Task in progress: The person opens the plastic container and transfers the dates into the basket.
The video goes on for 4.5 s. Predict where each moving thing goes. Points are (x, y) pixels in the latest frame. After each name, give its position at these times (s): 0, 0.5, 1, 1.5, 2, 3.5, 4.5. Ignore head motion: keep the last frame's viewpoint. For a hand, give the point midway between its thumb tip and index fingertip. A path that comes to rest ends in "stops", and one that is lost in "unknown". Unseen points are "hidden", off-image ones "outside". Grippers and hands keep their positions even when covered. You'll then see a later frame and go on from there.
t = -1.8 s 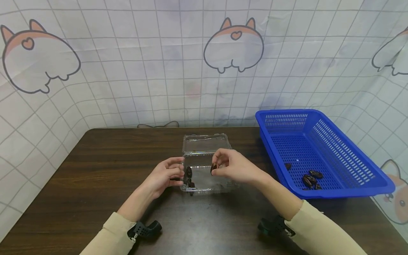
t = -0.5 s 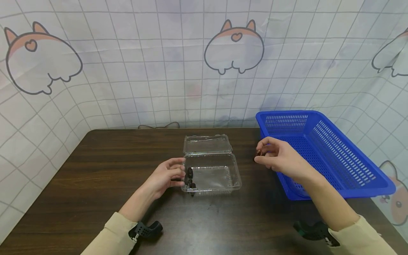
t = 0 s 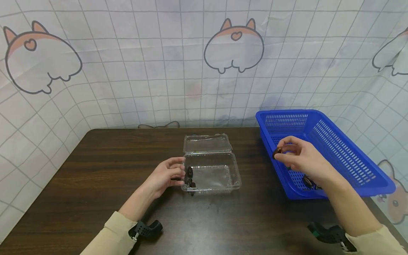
dark brown date: (277, 152) (291, 154) (294, 161) hidden hidden hidden hidden
right hand: (273, 151) (287, 152) (291, 155) (281, 152) (259, 152) (200, 166) (191, 170)

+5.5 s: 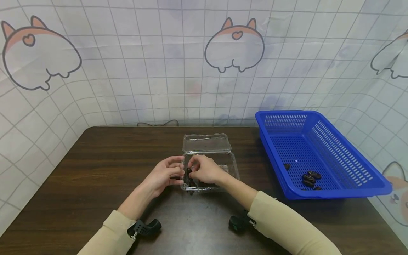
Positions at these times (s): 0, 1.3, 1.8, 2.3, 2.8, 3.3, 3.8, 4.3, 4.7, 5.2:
dark brown date: (189, 172) (222, 163) (245, 156) (271, 149) (285, 151) (294, 157) hidden hidden hidden hidden
right hand: (189, 170) (220, 160) (242, 153) (267, 148) (281, 148) (290, 154) (275, 150) (228, 158) (211, 164) (197, 171)

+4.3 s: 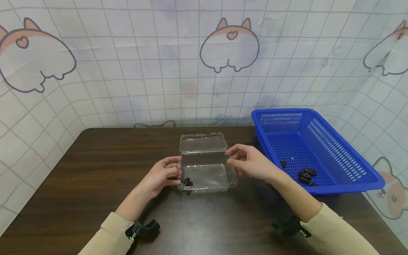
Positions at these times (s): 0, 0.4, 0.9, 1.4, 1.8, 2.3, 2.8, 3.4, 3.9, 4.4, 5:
dark brown date: (186, 181) (186, 181) (186, 181) (186, 181) (187, 180) (187, 179) (186, 179) (187, 178) (193, 174) (202, 171) (216, 164)
right hand: (225, 157) (208, 164) (194, 171) (189, 175) (187, 178) (187, 179) (187, 179) (188, 173) (194, 169) (202, 166) (216, 160)

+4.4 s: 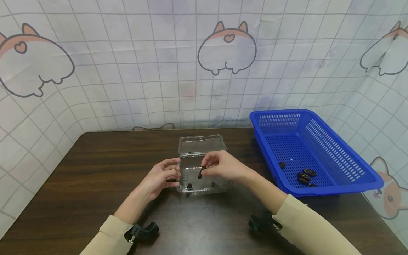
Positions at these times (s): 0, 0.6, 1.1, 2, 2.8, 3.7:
dark brown date: (201, 173) (215, 167) (227, 159) (260, 147) (278, 149) (290, 153)
right hand: (202, 169) (215, 162) (227, 155) (257, 146) (276, 146) (288, 147)

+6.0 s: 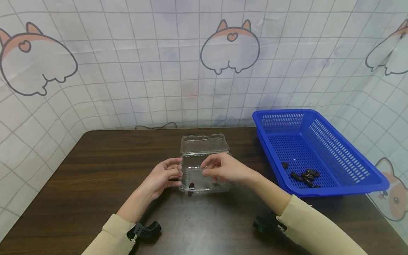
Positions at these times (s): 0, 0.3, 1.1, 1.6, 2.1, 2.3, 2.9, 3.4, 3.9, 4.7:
dark brown date: (191, 187) (191, 187) (191, 185) (192, 184) (193, 181) (198, 177) (222, 169) (245, 162) (272, 156) hidden
right hand: (201, 169) (195, 175) (191, 183) (193, 184) (194, 178) (199, 174) (222, 167) (244, 160) (270, 154) unknown

